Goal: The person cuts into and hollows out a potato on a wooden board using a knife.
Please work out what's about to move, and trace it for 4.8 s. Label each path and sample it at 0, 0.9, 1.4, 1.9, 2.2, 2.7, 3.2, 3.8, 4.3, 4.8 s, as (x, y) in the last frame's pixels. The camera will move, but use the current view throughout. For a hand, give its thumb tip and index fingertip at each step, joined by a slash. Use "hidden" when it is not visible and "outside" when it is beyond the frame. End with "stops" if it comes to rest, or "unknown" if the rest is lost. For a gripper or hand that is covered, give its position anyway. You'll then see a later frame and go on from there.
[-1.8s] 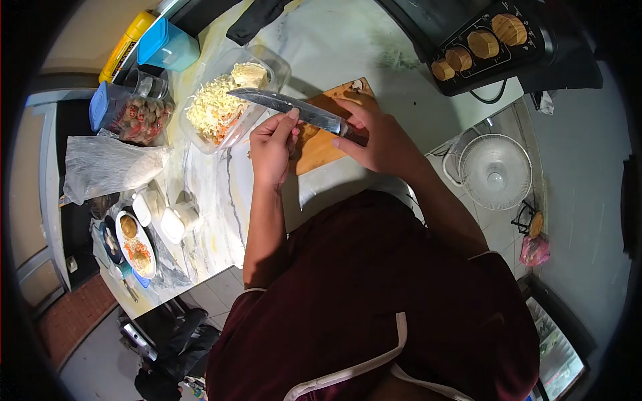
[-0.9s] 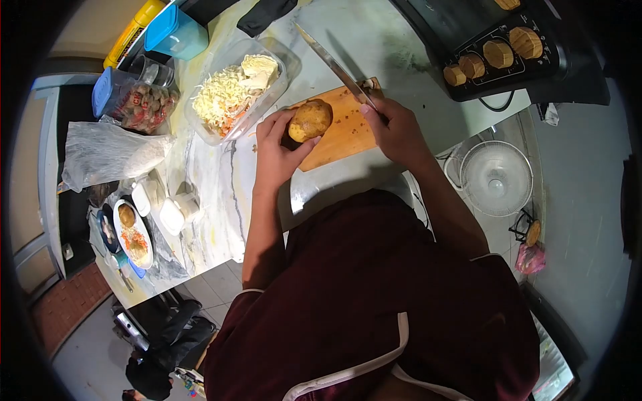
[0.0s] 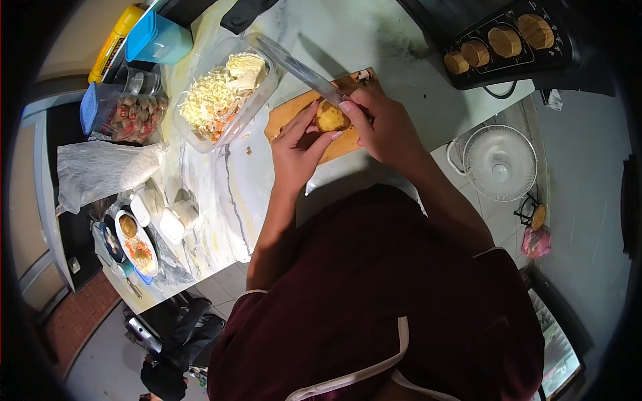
steel kitchen knife: (325, 88) (333, 84) (337, 86) (329, 89) (332, 89) (331, 93) (331, 92) (334, 95) (338, 91) (338, 91)
partly peeled potato: (332, 114) (336, 109) (335, 110) (340, 114) (345, 116) (347, 119) stops
left hand: (336, 134)/(316, 106) (340, 132)/(319, 102) (334, 130)/(315, 102) (340, 134)/(324, 106) (344, 136)/(330, 109) (345, 137)/(332, 112) stops

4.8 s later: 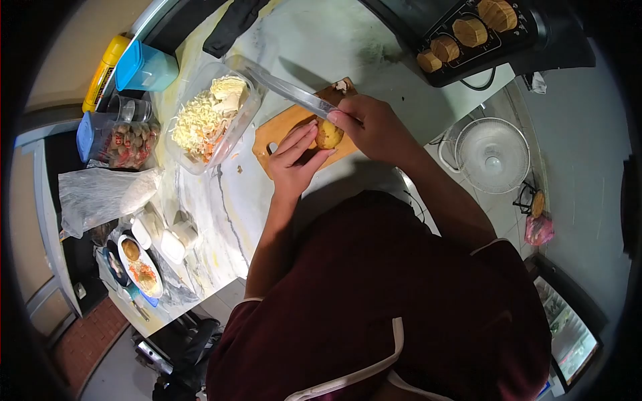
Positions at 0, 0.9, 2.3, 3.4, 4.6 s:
steel kitchen knife: (315, 104) (321, 101) (314, 102) (327, 97) (321, 97)

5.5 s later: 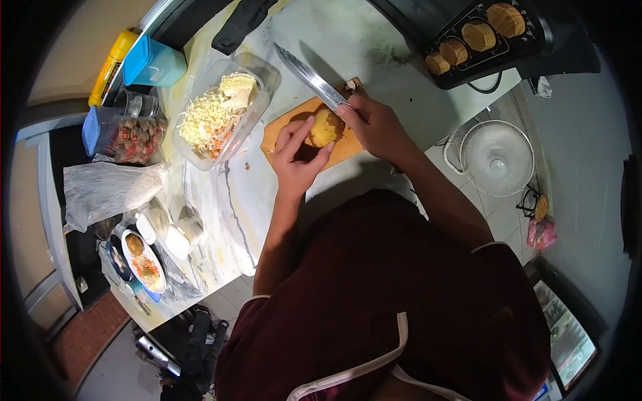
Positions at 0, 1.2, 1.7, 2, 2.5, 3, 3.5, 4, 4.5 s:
steel kitchen knife: (329, 95) (326, 104) (319, 105) (319, 104) (324, 99) (329, 98) stops
left hand: (325, 146)/(311, 120) (333, 148)/(318, 122) stops

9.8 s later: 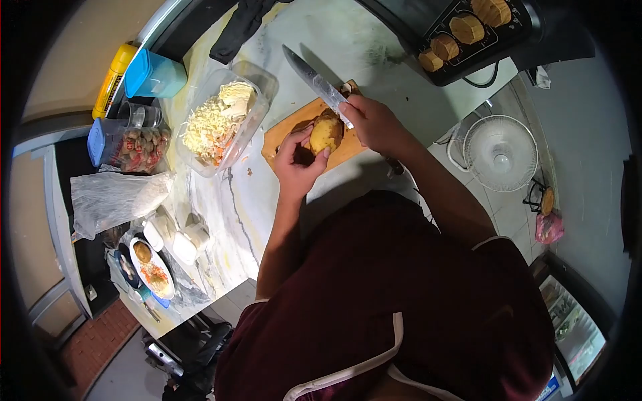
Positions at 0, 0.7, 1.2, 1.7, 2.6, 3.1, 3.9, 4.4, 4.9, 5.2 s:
steel kitchen knife: (336, 102) (351, 98) (351, 95) (353, 94) (335, 96) (334, 104) (314, 118) (314, 126) (311, 133) (309, 133)
partly peeled potato: (326, 132) (326, 131) (326, 131) (325, 131) (328, 124) (319, 132) (306, 148) stops
left hand: (324, 150)/(312, 132) (323, 150)/(310, 131) (323, 150)/(311, 129) (322, 149)/(310, 128) (329, 144)/(313, 125) (313, 152)/(300, 134) (306, 122)/(309, 134) (305, 129)/(307, 135) (295, 133)/(300, 141) (296, 134)/(300, 138)
right hand: (342, 107)/(347, 117) (354, 119)/(362, 109) (355, 115)/(365, 109) (357, 116)/(369, 108) (347, 112)/(356, 113) (357, 120)/(366, 112) (335, 140)/(349, 115) (327, 129)/(330, 125) (345, 116)/(346, 108) (352, 115)/(350, 110)

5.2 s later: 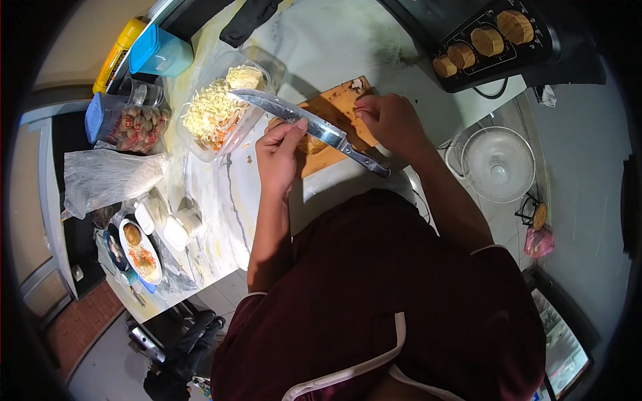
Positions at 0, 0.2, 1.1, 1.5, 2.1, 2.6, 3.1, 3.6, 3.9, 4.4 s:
right hand: (361, 112)/(359, 106) (359, 115)/(361, 109) (360, 116)/(359, 110) (354, 113)/(353, 107) (347, 115)/(350, 117) (350, 124)/(351, 120) (348, 128)/(356, 119) (357, 113)/(366, 114) (359, 116)/(363, 114) (363, 118)/(365, 116)

